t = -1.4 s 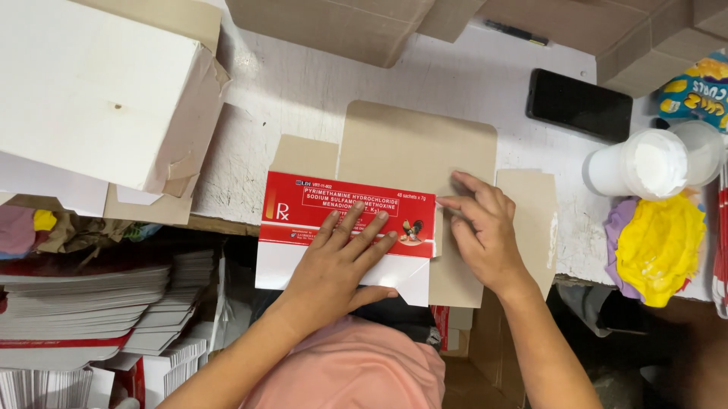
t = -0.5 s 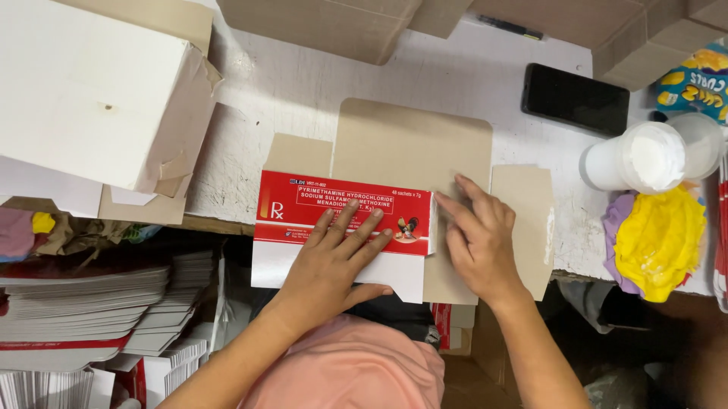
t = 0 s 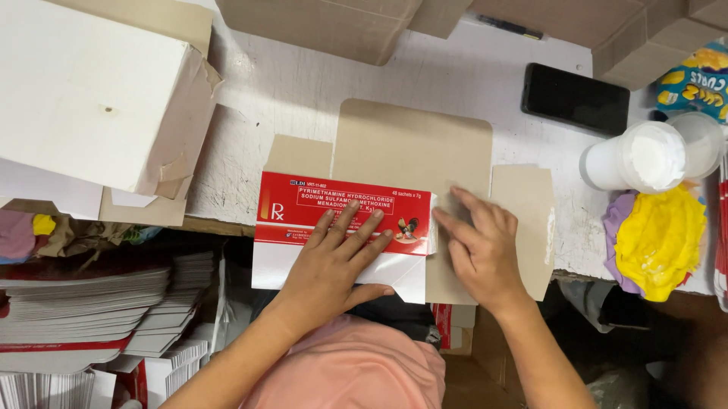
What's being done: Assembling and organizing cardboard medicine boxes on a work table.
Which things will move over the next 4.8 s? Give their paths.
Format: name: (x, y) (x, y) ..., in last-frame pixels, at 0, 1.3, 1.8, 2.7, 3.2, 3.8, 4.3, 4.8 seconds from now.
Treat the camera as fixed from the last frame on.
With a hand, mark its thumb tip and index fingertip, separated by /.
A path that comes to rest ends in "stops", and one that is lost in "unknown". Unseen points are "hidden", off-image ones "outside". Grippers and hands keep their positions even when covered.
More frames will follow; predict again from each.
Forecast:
red and white medicine carton: (396, 209) (377, 198) (377, 191) (377, 192) (375, 190) (374, 193) (369, 191) (368, 255)
red and white medicine carton: hidden hidden hidden hidden hidden hidden outside (456, 91)
left hand: (391, 292)/(388, 230) (389, 285)/(390, 223) (389, 277)/(391, 218) (402, 254)/(397, 205) (437, 205)/(416, 177) (430, 236)/(435, 195) (427, 238)/(431, 196) (423, 239)/(428, 199)
right hand: (456, 238)/(438, 213) (453, 226)/(477, 184) (454, 217)/(478, 176) (451, 215)/(477, 174) (448, 213)/(476, 173) (491, 163)/(578, 99) outside (615, 204)/(677, 191)

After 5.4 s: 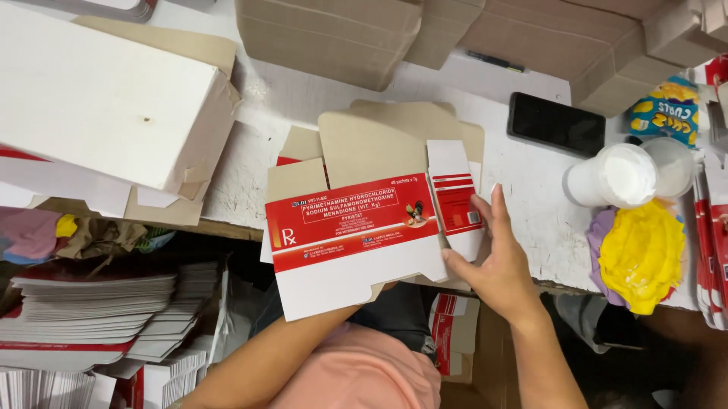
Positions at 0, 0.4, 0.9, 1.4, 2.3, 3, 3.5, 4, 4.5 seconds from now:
red and white medicine carton: (392, 114) (306, 137) (304, 139) hidden hidden hidden hidden hidden hidden
red and white medicine carton: (375, 210) (378, 201) (377, 207) (389, 201) (386, 206) (387, 204) stops
left hand: (408, 255)/(414, 226) (414, 262)/(421, 236) (407, 265)/(415, 242) (417, 254)/(416, 228) (374, 282)/(390, 206) (373, 279)/(391, 218) (379, 286)/(389, 223) stops
right hand: (452, 254)/(509, 184) (533, 262)/(569, 220) (531, 264)/(605, 233) (447, 237)/(489, 200) (440, 241)/(483, 202) (439, 242)/(483, 201) (441, 246)/(493, 202) (588, 202)/(628, 183) (587, 201)/(625, 178)

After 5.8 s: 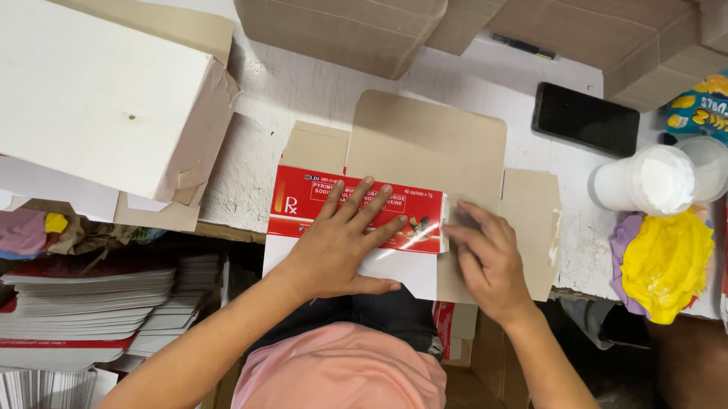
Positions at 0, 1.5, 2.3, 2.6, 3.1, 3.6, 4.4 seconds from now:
right hand: (465, 248)/(448, 229) (470, 224)/(454, 205) (468, 233)/(454, 204) (467, 225)/(451, 202) (471, 271)/(451, 253) (465, 239)/(451, 201) (545, 254)/(581, 211)

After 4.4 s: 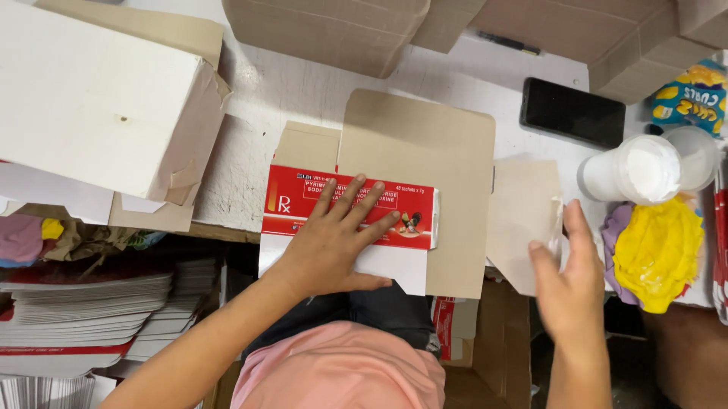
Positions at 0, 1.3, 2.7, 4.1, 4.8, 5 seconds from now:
red and white medicine carton: (396, 200) (380, 197) stops
left hand: (388, 284)/(396, 211) (384, 285)/(396, 210) (442, 302)/(437, 242) (439, 259)/(412, 199) (435, 260)/(426, 204) (434, 259)/(433, 215)
right hand: (533, 243)/(566, 199) (443, 227)/(470, 186) (438, 230)/(494, 176) (423, 233)/(497, 147) (418, 203)/(472, 129) (416, 196)/(471, 124)

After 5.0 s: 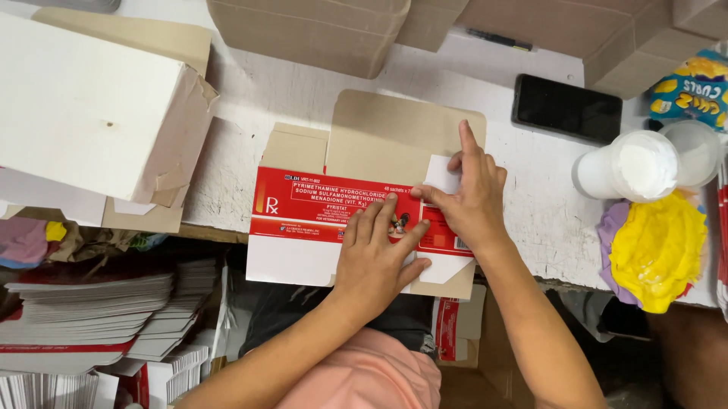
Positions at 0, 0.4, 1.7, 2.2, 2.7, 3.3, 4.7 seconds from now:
red and white medicine carton: (369, 201) (368, 201) (363, 205) (360, 216) (320, 223) outside (49, 189)
large white taped box: (96, 111) (96, 111) (96, 111) (96, 111) (96, 111) (72, 102) (34, 126)
left hand: (425, 263)/(424, 218) (426, 265)/(424, 223) (411, 270)/(410, 259) (394, 272)/(385, 254) (339, 345)/(337, 313) outside (138, 196)/(138, 187)
right hand: (408, 198)/(462, 125) (459, 185)/(496, 132) (438, 219)/(489, 159) (429, 242)/(485, 189) (542, 205)/(615, 156) (67, 183)/outside (76, 194)/outside

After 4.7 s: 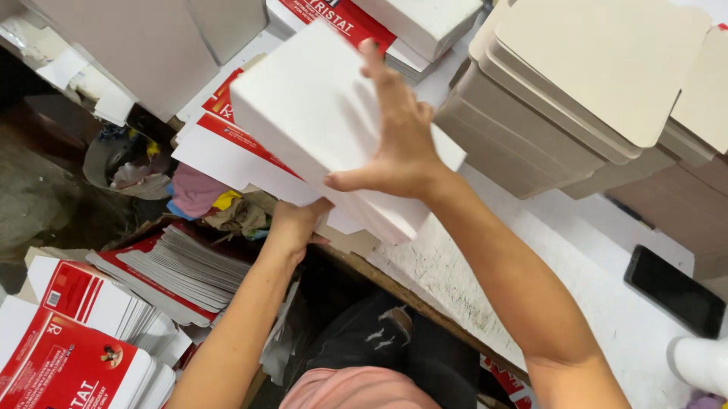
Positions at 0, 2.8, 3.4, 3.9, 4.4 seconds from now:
red and white medicine carton: (267, 159) (362, 210) stops
large white taped box: (341, 131) (383, 147) stops
right hand: (334, 182)/(373, 47) (571, 405)/outside outside outside outside

